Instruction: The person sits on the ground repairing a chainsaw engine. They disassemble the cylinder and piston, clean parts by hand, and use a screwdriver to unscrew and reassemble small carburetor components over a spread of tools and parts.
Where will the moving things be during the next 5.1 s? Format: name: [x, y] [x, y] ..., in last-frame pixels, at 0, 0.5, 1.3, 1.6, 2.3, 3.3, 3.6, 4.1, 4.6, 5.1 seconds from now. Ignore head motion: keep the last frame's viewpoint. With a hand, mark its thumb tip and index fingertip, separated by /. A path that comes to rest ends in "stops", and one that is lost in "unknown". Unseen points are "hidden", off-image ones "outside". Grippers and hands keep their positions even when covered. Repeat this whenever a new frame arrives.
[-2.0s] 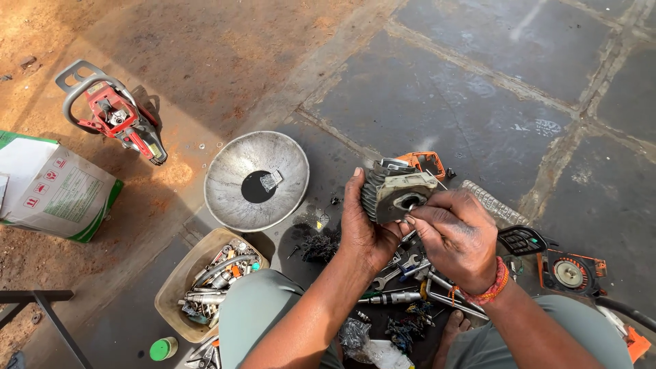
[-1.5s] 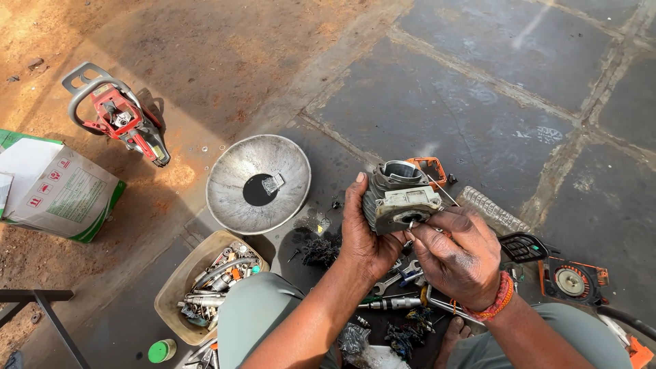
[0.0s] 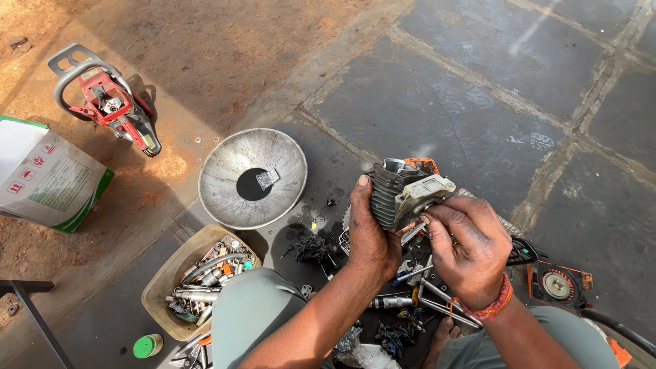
grey finned engine cylinder: [406, 196] [416, 205] [413, 204] [416, 205] [415, 204] [418, 217] [419, 217] [418, 222] [414, 217] [405, 202]
left hand: [361, 181]/[391, 179] [374, 180]/[407, 182] [373, 174]/[404, 182] [382, 176]/[407, 187] [382, 175]/[406, 185] [390, 173]/[404, 180] [393, 173]/[401, 178] [395, 175]/[407, 177] [398, 177]/[397, 181] [429, 210]/[386, 157]
right hand: [429, 216]/[432, 207] [435, 221]/[463, 188] [437, 222]/[439, 197] [430, 222]/[437, 189] [431, 229]/[443, 177] [400, 257]/[437, 184] [406, 253]/[435, 183] [401, 254]/[429, 206] [399, 254]/[424, 198] [427, 239]/[428, 205]

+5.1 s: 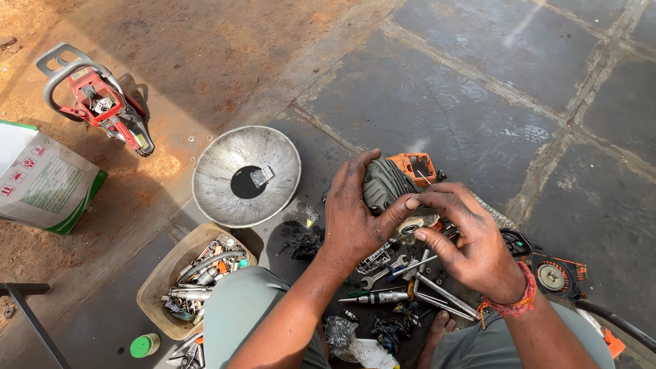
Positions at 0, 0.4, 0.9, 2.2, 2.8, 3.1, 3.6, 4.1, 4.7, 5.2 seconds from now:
grey finned engine cylinder: [397, 197] [400, 204] [392, 205] [399, 206] [388, 207] [385, 213] [386, 203] [392, 208] [398, 216] [388, 228]
left hand: [420, 204]/[376, 153] [423, 223]/[384, 166] [387, 195]/[371, 171] [372, 206]/[379, 162] [345, 189]/[374, 147] [338, 192]/[382, 154] [351, 175]/[377, 156] [379, 181]/[383, 163] [387, 187]/[386, 171] [362, 206]/[387, 171]
right hand: [419, 234]/[419, 200] [429, 241]/[424, 230] [419, 244]/[425, 233] [420, 244]/[453, 217] [407, 260]/[423, 252] [401, 264]/[397, 267] [401, 251]/[400, 245] [425, 236]/[415, 213] [420, 245]/[414, 224] [452, 221]/[457, 195]

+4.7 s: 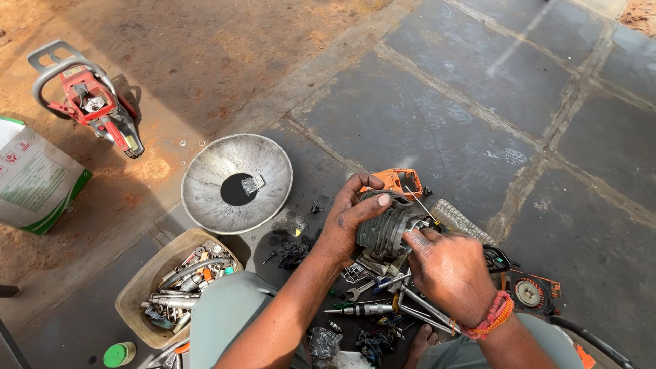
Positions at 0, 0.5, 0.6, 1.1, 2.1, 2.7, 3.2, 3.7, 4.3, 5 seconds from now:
grey finned engine cylinder: [393, 228] [383, 236] [380, 239] [357, 245] [393, 213] [442, 233] [464, 227] [439, 208] [482, 223] [503, 261]
left hand: [385, 199]/[383, 185] [363, 214]/[386, 183] [358, 217]/[387, 186] [329, 205]/[379, 192] [391, 227]/[374, 191] [432, 287]/[438, 211] [428, 277]/[424, 195] [412, 251]/[399, 179] [412, 277]/[431, 204] [341, 152]/[316, 125]
right hand: [413, 258]/[407, 236] [444, 234]/[449, 210] [442, 233]/[448, 208] [448, 224]/[455, 227] [416, 241]/[426, 191] [406, 267]/[413, 200] [442, 255]/[451, 194] [487, 246]/[507, 190] [431, 284]/[445, 201] [506, 295]/[508, 262]

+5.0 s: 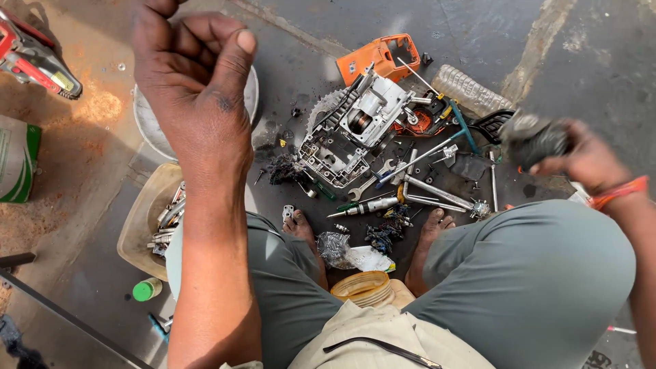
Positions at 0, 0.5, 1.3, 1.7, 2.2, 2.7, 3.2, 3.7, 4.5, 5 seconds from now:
grey finned engine cylinder: [536, 142] [433, 199] [430, 196] [453, 196] stops
dirty blue patterned rag: [383, 237] [383, 237] [383, 237] [383, 237] [383, 237] [394, 240] [392, 134] [371, 118] [322, 138] [380, 109]
left hand: [255, 33]/outside [242, 40]/[240, 27] [251, 49]/[250, 37] [248, 48]/[244, 28] [226, 38]/[238, 35] [254, 40]/[262, 29] [337, 28]/[367, 50] [309, 58]/[401, 51] [332, 67]/[367, 63] [307, 81]/[403, 65]
right hand: [539, 169]/[545, 128] [446, 223]/[445, 178] [429, 216]/[446, 177] [476, 187]/[505, 157] [420, 243]/[407, 217] [406, 227]/[405, 223] [427, 142]/[412, 127] [424, 113]/[411, 94] [418, 144]/[424, 72] [419, 100]/[397, 78]

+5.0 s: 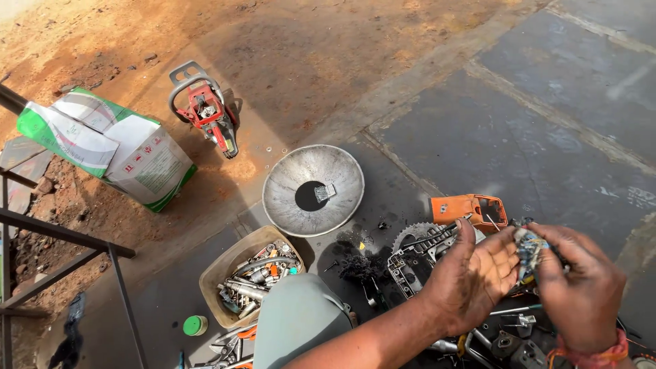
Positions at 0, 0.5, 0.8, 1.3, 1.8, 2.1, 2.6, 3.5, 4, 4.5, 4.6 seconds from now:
dirty blue patterned rag: [530, 253] [574, 263] [516, 234] [525, 263] [580, 247] [628, 243] [531, 232] [506, 241] [557, 208] outside outside
metal piston: [473, 254] [473, 254] [473, 254] [473, 254] [473, 254] [473, 254] [471, 259] [469, 265] [480, 254] [494, 242] [499, 244]
left hand: [454, 216]/[520, 227] [476, 215]/[524, 240] [502, 242]/[504, 231] [472, 232]/[508, 240] [448, 207]/[474, 205] [427, 185]/[444, 188] [482, 265]/[471, 235] [463, 284]/[465, 251] [485, 277]/[472, 243] [512, 249]/[495, 224] [516, 247]/[501, 222]
right hand: [531, 256]/[518, 235] [566, 273]/[560, 252] [502, 298]/[513, 243] [490, 300]/[493, 266] [570, 261]/[570, 234] [630, 240]/[622, 242] [514, 248]/[524, 220] [490, 258]/[492, 249] [554, 210]/[563, 211] outside outside

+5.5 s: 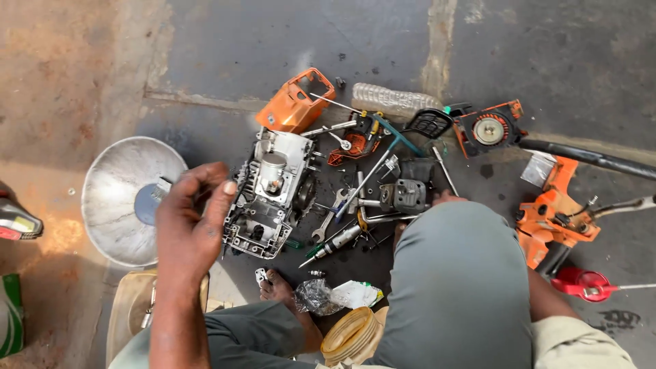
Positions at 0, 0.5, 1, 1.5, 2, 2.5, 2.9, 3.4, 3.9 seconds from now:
dirty blue patterned rag: [451, 106] [349, 159] [211, 219] [248, 223] [260, 291] [265, 194] [262, 225] [234, 257] [296, 189]
small metal carburetor: [380, 198] [314, 171] [220, 225] [250, 227] [196, 231] [216, 244] [219, 269] [195, 258] [210, 235]
left hand: [230, 188]/[221, 173] [259, 199]/[278, 177] [195, 188]/[226, 187] [226, 189]/[261, 191] [154, 198]/[217, 178] [213, 196]/[238, 174] [196, 219]/[233, 171] [197, 231]/[214, 165] [226, 219]/[229, 174]
right hand: [431, 210]/[441, 192] [337, 193]/[323, 138] [217, 236]/[186, 199] [266, 220]/[232, 218] [274, 278]/[262, 277] [259, 219]/[255, 184] [272, 227]/[265, 215] [252, 247]/[228, 233] [281, 206]/[271, 186]

